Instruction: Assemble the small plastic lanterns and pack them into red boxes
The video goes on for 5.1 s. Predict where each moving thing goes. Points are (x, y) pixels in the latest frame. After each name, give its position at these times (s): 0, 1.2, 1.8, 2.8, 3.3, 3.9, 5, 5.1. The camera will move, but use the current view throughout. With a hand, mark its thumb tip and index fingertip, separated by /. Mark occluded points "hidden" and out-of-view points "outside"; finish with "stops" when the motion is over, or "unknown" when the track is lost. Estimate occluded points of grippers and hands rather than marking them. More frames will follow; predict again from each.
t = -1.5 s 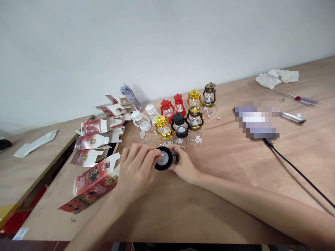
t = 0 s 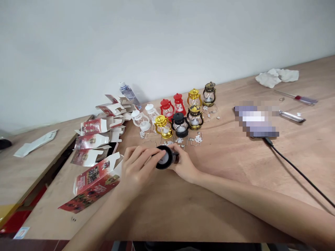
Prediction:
black plastic lantern: (167, 157) (155, 178) (173, 162) (177, 159) (176, 156) (176, 156) (168, 170) (167, 170)
wire lantern handle: hidden (131, 163) hidden (148, 151) (142, 149) (150, 149) (147, 154) (147, 154)
left hand: (156, 156)/(165, 154) (143, 172)/(145, 168) (152, 149)/(153, 149) (149, 146)/(153, 140) (143, 142)/(148, 136) (146, 141)/(152, 142) (150, 146)/(152, 149) (151, 146)/(152, 149)
right hand: (162, 165)/(165, 152) (161, 185)/(159, 165) (168, 167)/(176, 157) (174, 169)/(175, 154) (175, 164)/(175, 153) (175, 164)/(175, 153) (170, 178)/(167, 163) (170, 178)/(167, 164)

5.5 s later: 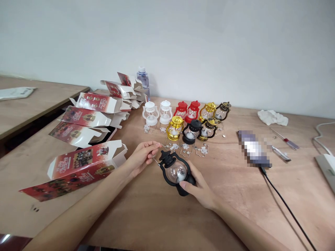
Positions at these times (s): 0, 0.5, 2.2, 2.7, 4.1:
black plastic lantern: (176, 172) (177, 174) (176, 170) (179, 172) (183, 171)
wire lantern handle: (158, 151) (158, 153) (162, 150) (165, 149) (163, 157)
left hand: (164, 145)/(162, 147) (165, 145)/(163, 148) (161, 147)/(158, 149) (164, 164)/(161, 145) (172, 156)/(162, 157)
right hand: (179, 182)/(175, 167) (182, 183)/(174, 167) (180, 181)/(173, 169) (184, 181)/(175, 170) (195, 179)/(185, 178)

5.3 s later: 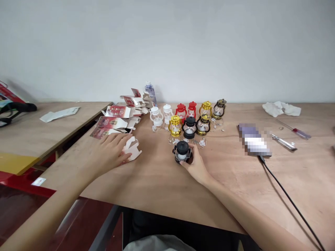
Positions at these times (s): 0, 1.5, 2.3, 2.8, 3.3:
wire lantern handle: (176, 156) (189, 153) stops
red printed carton: (116, 150) (150, 145) (148, 144) (152, 143) (152, 144)
right hand: (181, 161)/(185, 146) (169, 163)/(163, 149) (159, 166)/(159, 153) (168, 155)/(162, 155) (167, 154)/(161, 155)

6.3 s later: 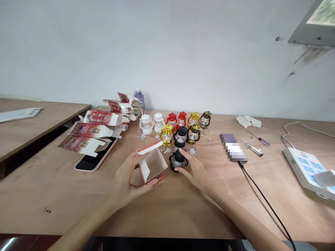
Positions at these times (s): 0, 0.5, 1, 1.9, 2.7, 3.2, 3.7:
black plastic lantern: (178, 161) (179, 170) (170, 158) (167, 168) hidden hidden hidden
wire lantern handle: hidden (182, 148) (166, 144) hidden hidden hidden hidden
red printed carton: (152, 165) (155, 170) (157, 176) (163, 168) (163, 170) (164, 169) hidden
right hand: (177, 167)/(178, 150) (198, 167)/(186, 134) (167, 166)/(170, 140) (168, 164)/(159, 150) (168, 170)/(157, 166) (173, 174)/(163, 163) unknown

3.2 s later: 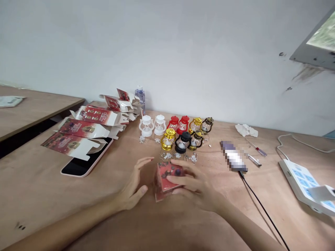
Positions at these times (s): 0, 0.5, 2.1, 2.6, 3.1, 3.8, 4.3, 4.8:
red printed carton: (168, 180) hidden (164, 105) stops
red printed carton: (71, 146) (71, 146) (86, 150) (105, 153) (100, 153) stops
gold plastic lantern: (169, 140) (169, 140) (169, 140) (169, 140) (167, 140) (148, 157) (153, 154) (157, 161)
silver button battery: hidden hidden hidden hidden hidden hidden (164, 155) (159, 160)
left hand: (145, 188)/(151, 163) (166, 182)/(169, 176) (100, 154)/(103, 139) (157, 165)/(160, 156) (162, 159)/(160, 146) (159, 157)/(156, 146) (158, 155)/(157, 147) (159, 160)/(162, 153)

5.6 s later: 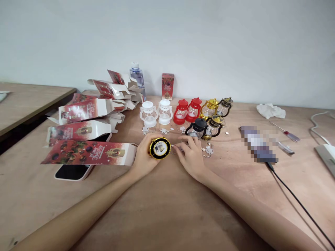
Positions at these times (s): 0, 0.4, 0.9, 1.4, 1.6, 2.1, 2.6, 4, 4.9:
gold plastic lantern: (160, 147) (165, 156) (157, 147) (160, 148) (160, 148) (165, 154) (165, 154) (166, 157) (154, 145)
silver button battery: (174, 146) (170, 156) hidden hidden hidden hidden hidden hidden hidden
silver button battery: hidden hidden hidden hidden (175, 146) (171, 155) (168, 153) hidden hidden
left hand: (165, 149)/(163, 140) (169, 156)/(171, 147) (164, 150)/(162, 139) (164, 150)/(163, 141) (164, 150)/(163, 141) (166, 155)/(168, 145) (163, 154)/(168, 145) (165, 156)/(169, 148) (164, 148)/(156, 136)
right hand: (177, 146)/(175, 148) (175, 155)/(170, 157) (176, 146)/(173, 145) (173, 148)/(173, 148) (175, 146)/(173, 148) (174, 158)/(172, 157) (174, 157)/(164, 155) (171, 155)/(174, 150) (180, 148)/(173, 149)

